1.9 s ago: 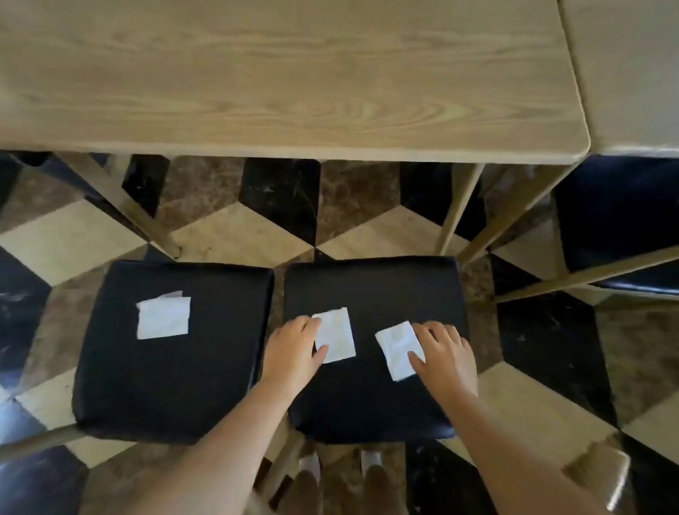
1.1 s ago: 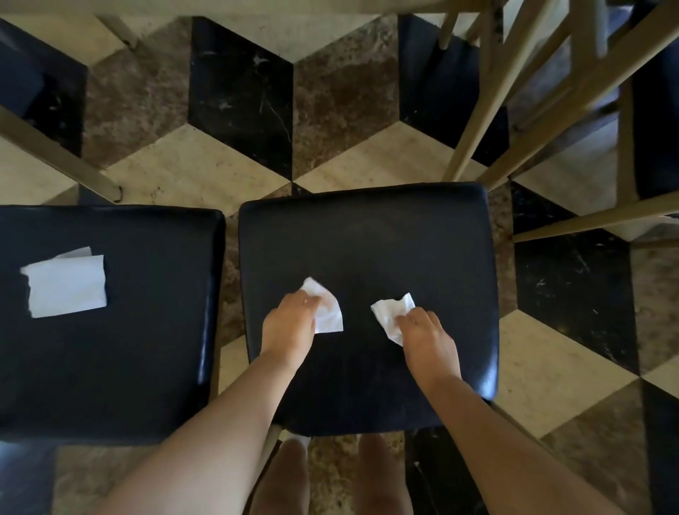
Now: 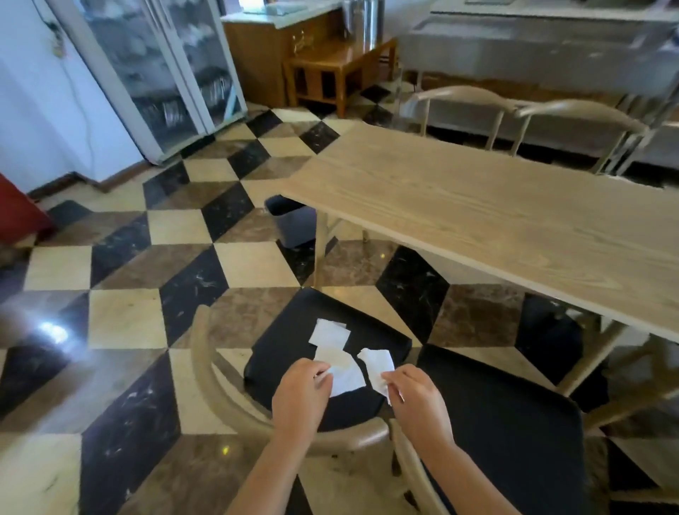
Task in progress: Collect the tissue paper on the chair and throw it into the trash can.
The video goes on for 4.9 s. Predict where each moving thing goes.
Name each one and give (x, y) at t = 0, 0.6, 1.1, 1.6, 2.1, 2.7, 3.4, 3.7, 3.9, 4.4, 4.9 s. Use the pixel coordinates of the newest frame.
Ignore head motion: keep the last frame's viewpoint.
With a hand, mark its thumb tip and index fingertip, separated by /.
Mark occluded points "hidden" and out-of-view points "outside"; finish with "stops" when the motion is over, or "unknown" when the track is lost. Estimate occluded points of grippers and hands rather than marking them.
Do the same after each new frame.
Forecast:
white tissue: (341, 372) (212, 337) (221, 271) (241, 242) (262, 273) (241, 280) (152, 242) (107, 219) (115, 205) (185, 161) (224, 140)
white tissue: (378, 368) (263, 338) (228, 247) (257, 239) (274, 273) (252, 280) (169, 243) (125, 219) (132, 205) (196, 162) (231, 144)
white tissue: (330, 333) (330, 333) (330, 333) (330, 333) (327, 330) (332, 355) (231, 266) (183, 240) (184, 229) (233, 184) (264, 171)
left hand: (329, 369)/(329, 362) (199, 333)/(204, 327) (219, 262)/(223, 260) (243, 240)/(250, 239) (263, 266)/(263, 268) (242, 278)/(242, 275) (150, 241)/(152, 240) (104, 219)/(109, 218) (113, 204)/(115, 200) (181, 157)/(184, 158) (223, 140)/(225, 140)
right hand: (391, 386)/(382, 378) (264, 364)/(258, 354) (228, 260)/(228, 253) (248, 243)/(247, 238) (307, 304)/(317, 300) (325, 338)/(327, 332) (203, 244)/(204, 241) (148, 217)/(151, 214) (152, 205)/(153, 203) (214, 157)/(215, 157) (251, 142)/(253, 142)

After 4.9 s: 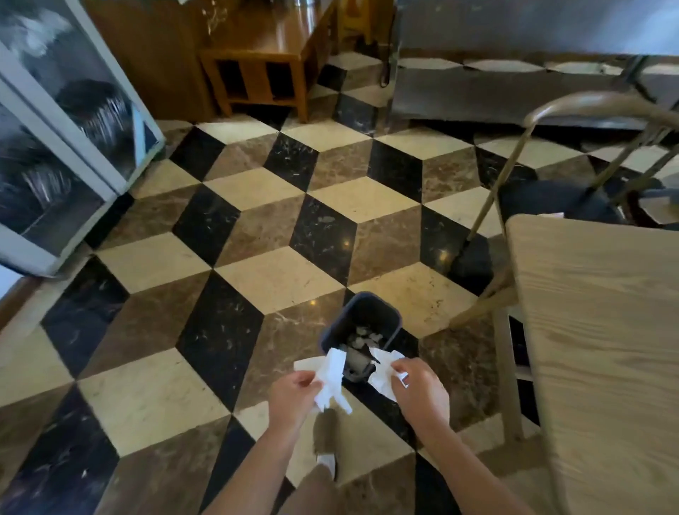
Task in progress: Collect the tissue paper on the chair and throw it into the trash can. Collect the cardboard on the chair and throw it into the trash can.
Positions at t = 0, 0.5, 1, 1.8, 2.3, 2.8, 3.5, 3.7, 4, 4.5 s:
white tissue: (323, 382) (341, 319) hidden hidden hidden hidden hidden hidden hidden hidden
white tissue: (333, 374) (347, 316) hidden hidden hidden hidden hidden hidden hidden hidden
white tissue: (386, 372) (370, 328) (360, 347) hidden hidden hidden hidden hidden hidden hidden
left hand: (321, 385)/(328, 386) (342, 319)/(341, 323) (346, 343)/(343, 342) (322, 222)/(318, 223) (270, 140)/(270, 134) (282, 91)/(282, 92) (393, 34)/(393, 35) (425, 21)/(425, 23) (475, 10)/(477, 12) (565, 8)/(561, 12)
right hand: (396, 371)/(392, 363) (375, 322)/(374, 318) (365, 340)/(369, 338) (344, 222)/(349, 220) (289, 141)/(297, 138) (299, 97)/(309, 95) (407, 40)/(412, 39) (434, 31)/(439, 31) (485, 18)/(491, 21) (575, 15)/(579, 19)

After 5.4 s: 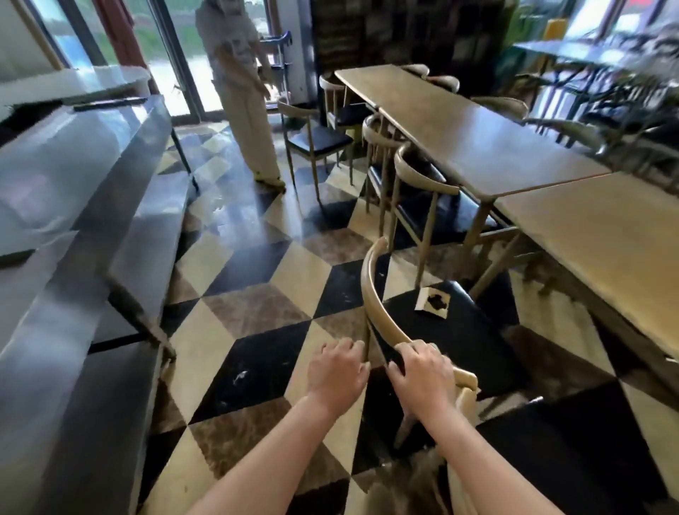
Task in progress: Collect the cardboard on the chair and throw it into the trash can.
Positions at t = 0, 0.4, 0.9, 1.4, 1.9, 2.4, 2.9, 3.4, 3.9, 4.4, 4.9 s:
brown cardboard with a hole: (433, 303) (433, 303) (433, 303) (433, 303) (435, 307) (433, 311) (474, 306) (512, 318) (552, 394) (593, 439) (653, 504)
flat folded brown cardboard: (449, 379) (449, 379) (449, 379) (449, 379) (448, 380) (461, 366) (515, 325) (554, 335) (611, 426) (634, 493) outside
left hand: (371, 360)/(364, 341) (428, 288)/(425, 275) (446, 273)/(449, 268) (439, 289)/(441, 277) (432, 310)/(440, 288) (437, 305)/(434, 302) (467, 289)/(468, 293) (513, 311)/(518, 313) (550, 397)/(552, 396) (585, 443)/(587, 448) (611, 464)/(610, 467)
right hand: (390, 356)/(394, 346) (444, 297)/(450, 290) (474, 299)/(482, 299) (475, 359)/(494, 364) (465, 383)/(476, 394) (481, 376)/(485, 380) (532, 343)/(535, 339) (587, 362)/(588, 355) (654, 450)/(654, 450) outside outside

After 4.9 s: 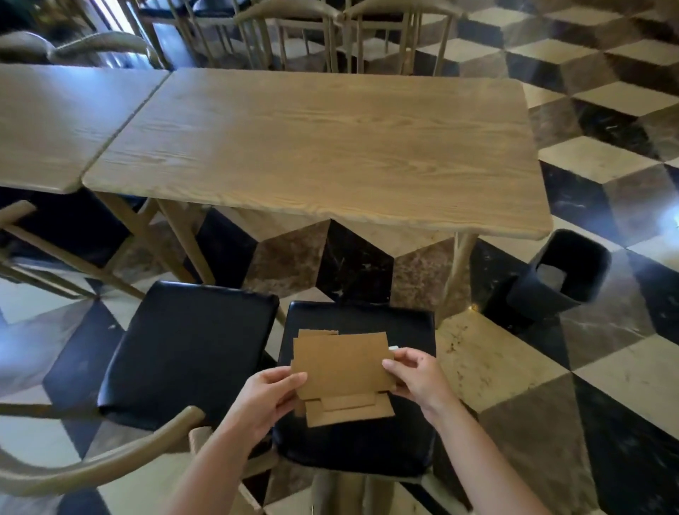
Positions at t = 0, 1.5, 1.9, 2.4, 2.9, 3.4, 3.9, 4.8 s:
crumpled white tissue: hidden (418, 360) (568, 437) outside outside outside (639, 240) hidden
brown cardboard with a hole: (342, 365) (349, 363) (454, 396) (611, 416) (620, 319) (601, 260) (566, 266) (542, 286)
flat folded brown cardboard: (348, 404) (355, 393) (459, 439) (630, 467) (638, 347) (618, 276) (578, 277) (550, 289)
left hand: (303, 376)/(309, 372) (324, 369)/(325, 362) (440, 411)/(444, 403) (655, 454)/(647, 443) (658, 315)/(652, 310) (642, 232)/(635, 233) (592, 235)/(584, 236) (612, 227)/(598, 226)
right hand: (383, 359)/(382, 355) (429, 378)/(426, 360) (561, 462)/(573, 445) outside outside outside (643, 246)/(639, 248) (634, 233)/(630, 236)

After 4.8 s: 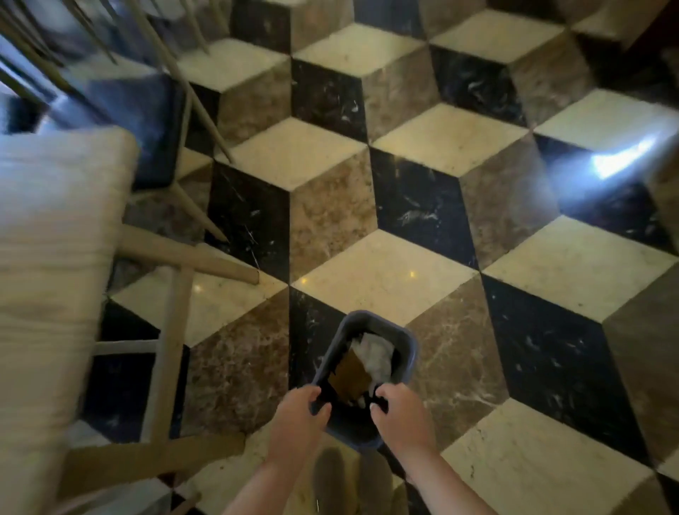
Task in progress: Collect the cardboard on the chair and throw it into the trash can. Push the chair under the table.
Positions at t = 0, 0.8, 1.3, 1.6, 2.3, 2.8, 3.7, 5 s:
left hand: (329, 399)/(322, 384) outside unknown
right hand: (371, 396)/(373, 393) outside unknown

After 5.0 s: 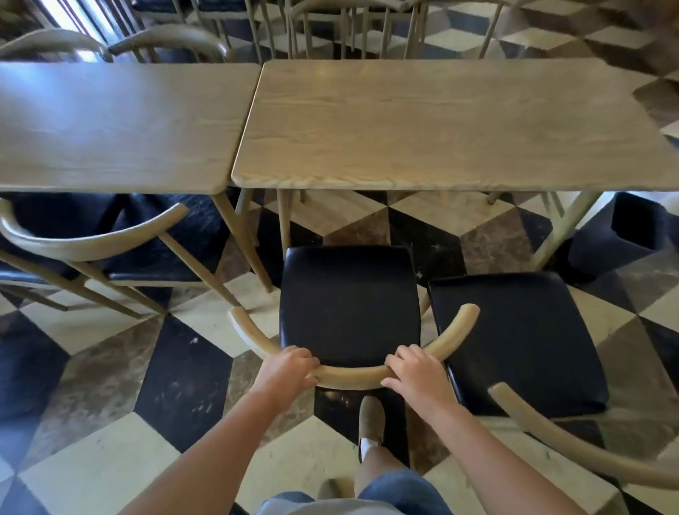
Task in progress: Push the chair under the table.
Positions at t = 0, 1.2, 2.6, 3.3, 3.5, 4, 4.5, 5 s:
wooden chair with black seat: (350, 308) (351, 236) (361, 239) stops
wooden chair with black seat: (515, 345) (515, 345) (515, 345) (515, 348) (515, 345) (502, 307) (491, 259) (488, 256)
left hand: (321, 375)/(324, 356) (325, 235)/(326, 225) (652, 486)/(622, 441) outside/(658, 460) outside/(651, 451) (626, 385)/(608, 367) (578, 276)/(567, 267) (563, 257)/(553, 250)
right hand: (382, 386)/(390, 368) (377, 251)/(386, 237) outside/(678, 425) outside outside (671, 407)/(678, 385) (619, 305)/(622, 284) (609, 273)/(609, 251)

